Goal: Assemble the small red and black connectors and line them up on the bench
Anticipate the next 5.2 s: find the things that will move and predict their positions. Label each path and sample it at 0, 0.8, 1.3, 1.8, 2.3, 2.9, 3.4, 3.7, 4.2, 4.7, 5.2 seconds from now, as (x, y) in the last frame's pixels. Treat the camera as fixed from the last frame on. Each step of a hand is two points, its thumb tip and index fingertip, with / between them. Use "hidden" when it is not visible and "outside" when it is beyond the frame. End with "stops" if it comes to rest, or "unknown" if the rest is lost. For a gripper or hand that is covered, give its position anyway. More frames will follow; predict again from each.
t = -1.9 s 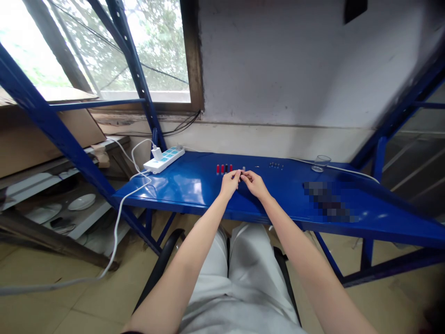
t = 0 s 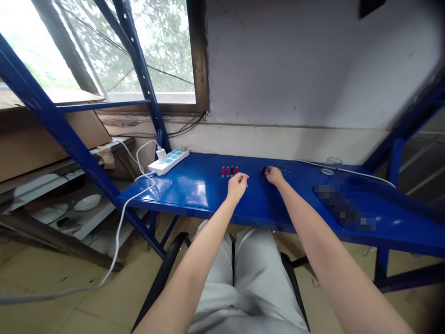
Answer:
red connector sleeve: (237, 170) (237, 170) (237, 170) (237, 172) (243, 172) (250, 176) (251, 176) (250, 175) (248, 176) (244, 176) (244, 179)
clear plastic tube: hidden (237, 176) (241, 176) (244, 175) (247, 175) (255, 177) (256, 176) (255, 175) (252, 169) (246, 172) (250, 181)
left hand: (246, 177)/(249, 179) (229, 172)/(232, 174) (229, 171)/(232, 174) (228, 171)/(232, 174) (240, 171)/(233, 164) (249, 177)/(247, 175) (250, 175)/(247, 176) (245, 172)/(245, 178) stops
right hand: (267, 174)/(265, 174) (265, 177)/(267, 175) (237, 178)/(239, 173) (236, 176)/(237, 176) (243, 177)/(243, 176) (253, 177)/(251, 175) (257, 171)/(253, 180) (257, 171)/(253, 180) (259, 168)/(255, 176) (244, 179)/(245, 181) (243, 183)/(245, 185)

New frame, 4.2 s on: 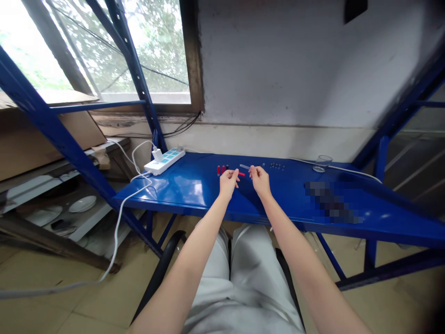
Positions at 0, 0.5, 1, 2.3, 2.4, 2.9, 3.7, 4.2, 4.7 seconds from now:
red connector sleeve: (241, 174) (238, 175) (238, 177) (258, 171) stops
clear plastic tube: (245, 167) (240, 170) (244, 179) (262, 171) stops
left hand: (237, 169)/(236, 175) (237, 169)/(238, 176) (237, 172)/(238, 175) (239, 175)/(240, 177) (239, 175)/(240, 177) (239, 175)/(240, 177) (217, 171)/(220, 172) stops
right hand: (252, 166)/(249, 174) (238, 178)/(239, 179) (237, 181)/(240, 183) (258, 174)/(259, 176) (258, 174)/(259, 176) (263, 176)/(262, 176) (254, 174)/(254, 175) (227, 177)/(229, 175) (227, 174)/(228, 175)

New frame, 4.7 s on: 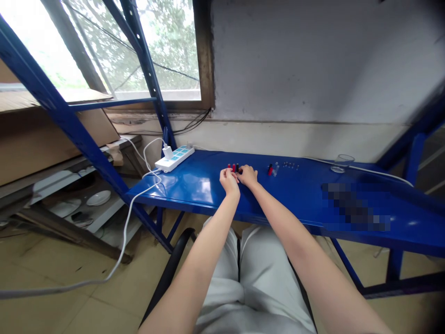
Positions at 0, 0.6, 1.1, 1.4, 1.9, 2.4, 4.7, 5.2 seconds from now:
black connector sleeve: (238, 169) (257, 164) (253, 171) (253, 170) (251, 171) (251, 170) (248, 174) (247, 175)
left hand: (229, 169)/(231, 170) (243, 166)/(241, 164) (254, 172)/(252, 169) (251, 170)/(247, 170) (247, 168)/(245, 164) (249, 169)/(249, 167) (249, 166)/(246, 171) unknown
right hand: (238, 172)/(238, 173) (254, 169)/(255, 168) (255, 173)/(254, 173) (256, 173)/(254, 171) (255, 172)/(252, 170) (263, 166)/(256, 169) (248, 174)/(248, 175) (245, 178)/(247, 179)

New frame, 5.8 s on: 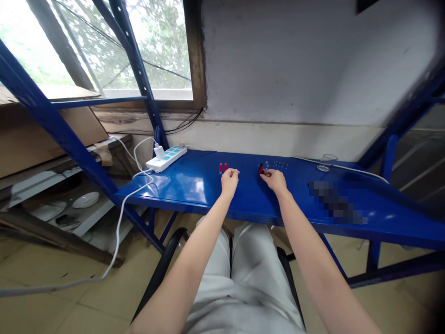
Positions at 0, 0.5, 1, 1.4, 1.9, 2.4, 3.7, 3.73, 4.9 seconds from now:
red connector sleeve: (225, 167) (225, 167) (225, 167) (225, 167) (225, 168) (226, 168) (241, 170) stops
clear plastic tube: hidden hidden hidden (226, 173) hidden hidden (248, 169) stops
left hand: (237, 172)/(239, 174) (237, 172)/(240, 175) (241, 174)/(242, 177) (254, 183)/(255, 185) (232, 164)/(232, 162) (225, 166)/(226, 165) (237, 171)/(238, 168) stops
right hand: (262, 176)/(264, 178) (261, 175)/(263, 177) (265, 177)/(266, 177) (264, 178)/(266, 179) (271, 169)/(273, 170) (274, 168)/(272, 170) (248, 174)/(247, 169) stops

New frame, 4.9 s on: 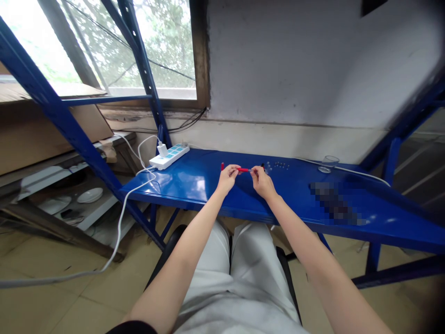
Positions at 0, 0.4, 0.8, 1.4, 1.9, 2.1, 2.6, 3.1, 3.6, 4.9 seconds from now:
red connector sleeve: (243, 170) (244, 171) (234, 168) (250, 176) (258, 174) stops
clear plastic tube: (250, 171) (248, 173) (243, 173) (266, 180) stops
clear plastic tube: (223, 172) (223, 172) (223, 172) (223, 172) (223, 172) (223, 172) (223, 172) hidden hidden (233, 173)
left hand: (238, 170)/(240, 168) (241, 170)/(241, 168) (240, 169)/(239, 170) (255, 179)/(252, 179) (260, 177)/(257, 179) (261, 178)/(257, 179) (260, 178)/(254, 176) (231, 159)/(229, 151) (224, 166)/(226, 167) (228, 163)/(227, 168)
right hand: (252, 173)/(250, 170) (248, 175)/(245, 173) (247, 176)/(244, 175) (265, 180)/(265, 181) (265, 179)/(267, 181) (266, 180)/(266, 182) (265, 180)/(266, 181) (267, 180)/(272, 178) (274, 173)/(275, 172) (232, 173)/(232, 174)

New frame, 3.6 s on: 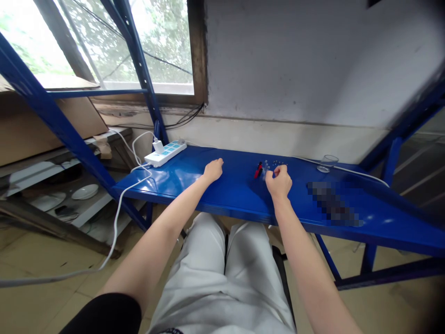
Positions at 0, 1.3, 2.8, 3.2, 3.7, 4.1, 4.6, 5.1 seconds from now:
red connector sleeve: (222, 162) (224, 169) (256, 178) (257, 177) (259, 178) (261, 174) stops
clear plastic tube: hidden (230, 172) (266, 182) stops
left hand: (221, 164)/(223, 166) (224, 161)/(223, 167) (261, 180)/(257, 182) (259, 180)/(258, 174) (258, 178)/(260, 178) (257, 175)/(259, 173) (257, 173)/(257, 171) (257, 172)/(258, 170)
right hand: (271, 172)/(272, 171) (229, 171)/(229, 172) (265, 182)/(266, 184) (264, 183)/(266, 184) stops

